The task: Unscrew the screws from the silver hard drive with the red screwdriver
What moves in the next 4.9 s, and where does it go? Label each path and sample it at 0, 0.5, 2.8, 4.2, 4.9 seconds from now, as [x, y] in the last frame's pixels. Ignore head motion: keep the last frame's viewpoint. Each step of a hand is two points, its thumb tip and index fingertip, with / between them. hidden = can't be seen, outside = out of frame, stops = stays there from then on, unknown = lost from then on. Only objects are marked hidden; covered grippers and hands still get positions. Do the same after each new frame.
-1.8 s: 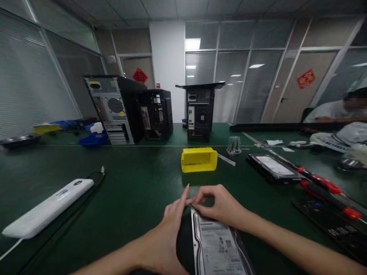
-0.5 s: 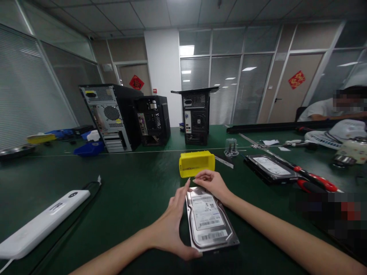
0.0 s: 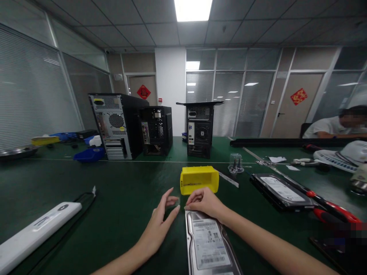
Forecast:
red and black screwdriver: [331, 222] [331, 222] [327, 144] [194, 163] [192, 165]
left hand: [179, 206]/[174, 190] [179, 212]/[180, 198] [192, 207]/[189, 199] [191, 213]/[187, 200] [188, 213]/[189, 200]
right hand: [182, 206]/[185, 207] [182, 212]/[185, 211] [306, 138]/[300, 136] [190, 166]/[194, 141] [189, 169]/[190, 142]

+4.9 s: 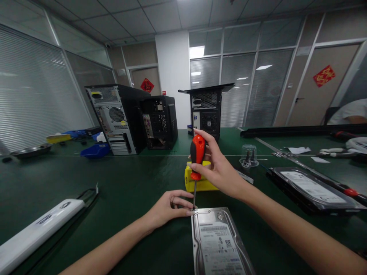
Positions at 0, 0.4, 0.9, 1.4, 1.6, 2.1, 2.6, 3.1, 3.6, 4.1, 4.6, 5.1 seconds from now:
left hand: [194, 214]/[195, 198] [192, 210]/[194, 199] [191, 207]/[193, 196] [190, 210]/[193, 194] [188, 211]/[194, 192] [188, 214]/[197, 199] [188, 215]/[193, 193] [190, 214]/[200, 212] [190, 210]/[198, 213] [190, 211]/[197, 211] [193, 211]/[195, 211] [194, 210]/[194, 211]
right hand: [192, 165]/[193, 131] [194, 162]/[197, 129] [193, 162]/[196, 130] [192, 165]/[194, 131] [192, 167]/[193, 132] [192, 166]/[194, 134] [194, 165]/[197, 132] [194, 163]/[199, 131] [193, 164]/[198, 132] [190, 168]/[199, 134] [189, 168]/[198, 134] [191, 153]/[189, 136]

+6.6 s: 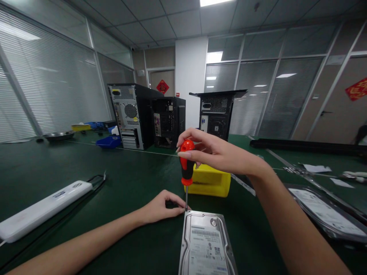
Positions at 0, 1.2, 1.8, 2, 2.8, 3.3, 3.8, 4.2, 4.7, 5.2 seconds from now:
left hand: [185, 212]/[190, 211] [187, 211]/[192, 201] [188, 209]/[191, 208] [188, 209]/[191, 208] [188, 209]/[191, 208] [189, 209]/[191, 209] [189, 208]/[191, 208] [188, 209]/[191, 209] [189, 211]/[191, 207] [188, 212]/[192, 204]
right hand: [181, 155]/[177, 149] [177, 151]/[174, 141] [173, 150]/[170, 146] [175, 148]/[172, 145] [176, 149]/[169, 146] [176, 149]/[169, 146] [176, 149]/[169, 146] [176, 149]/[169, 146] [174, 154]/[172, 146] [174, 159]/[173, 148]

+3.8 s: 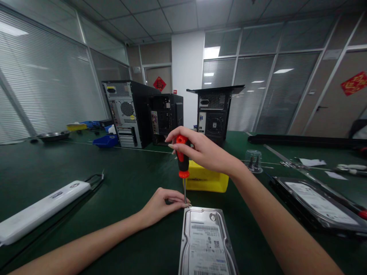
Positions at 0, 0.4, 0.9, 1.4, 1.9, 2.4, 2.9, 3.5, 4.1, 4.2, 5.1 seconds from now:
left hand: [188, 204]/[191, 205] [187, 205]/[190, 205] [188, 208]/[190, 203] [187, 208]/[191, 200] [188, 229]/[196, 205] stops
right hand: [173, 146]/[166, 144] [174, 146]/[166, 143] [171, 151]/[170, 143] [172, 156]/[170, 145] [175, 147]/[172, 146] [178, 146]/[169, 146] [183, 143]/[169, 137] [186, 143]/[173, 132] [180, 146]/[171, 146] [179, 146]/[172, 147] [178, 145]/[168, 140]

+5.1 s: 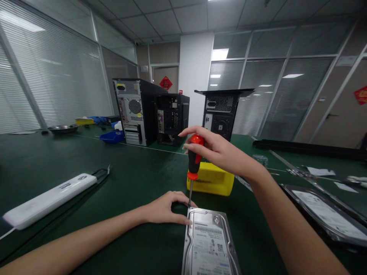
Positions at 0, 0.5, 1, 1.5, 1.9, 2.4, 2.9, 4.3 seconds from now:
right hand: [188, 145]/[179, 139] [192, 144]/[176, 135] [190, 143]/[179, 145] [181, 148]/[182, 152] [186, 143]/[177, 142] [187, 144]/[178, 144] [190, 140]/[181, 146] [187, 148]/[189, 150]

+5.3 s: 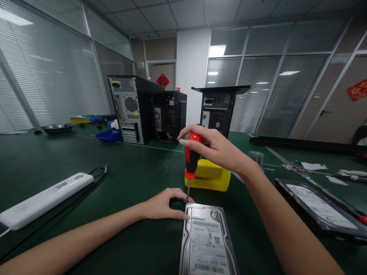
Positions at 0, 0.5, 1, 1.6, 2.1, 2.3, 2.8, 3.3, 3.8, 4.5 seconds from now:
right hand: [183, 143]/[179, 143] [187, 137]/[179, 136] [192, 131]/[185, 147] [192, 134]/[182, 142] [184, 141]/[190, 150] [190, 136]/[188, 148] [186, 142]/[189, 148] [186, 144]/[187, 144] [189, 141]/[185, 138] [188, 142]/[190, 147]

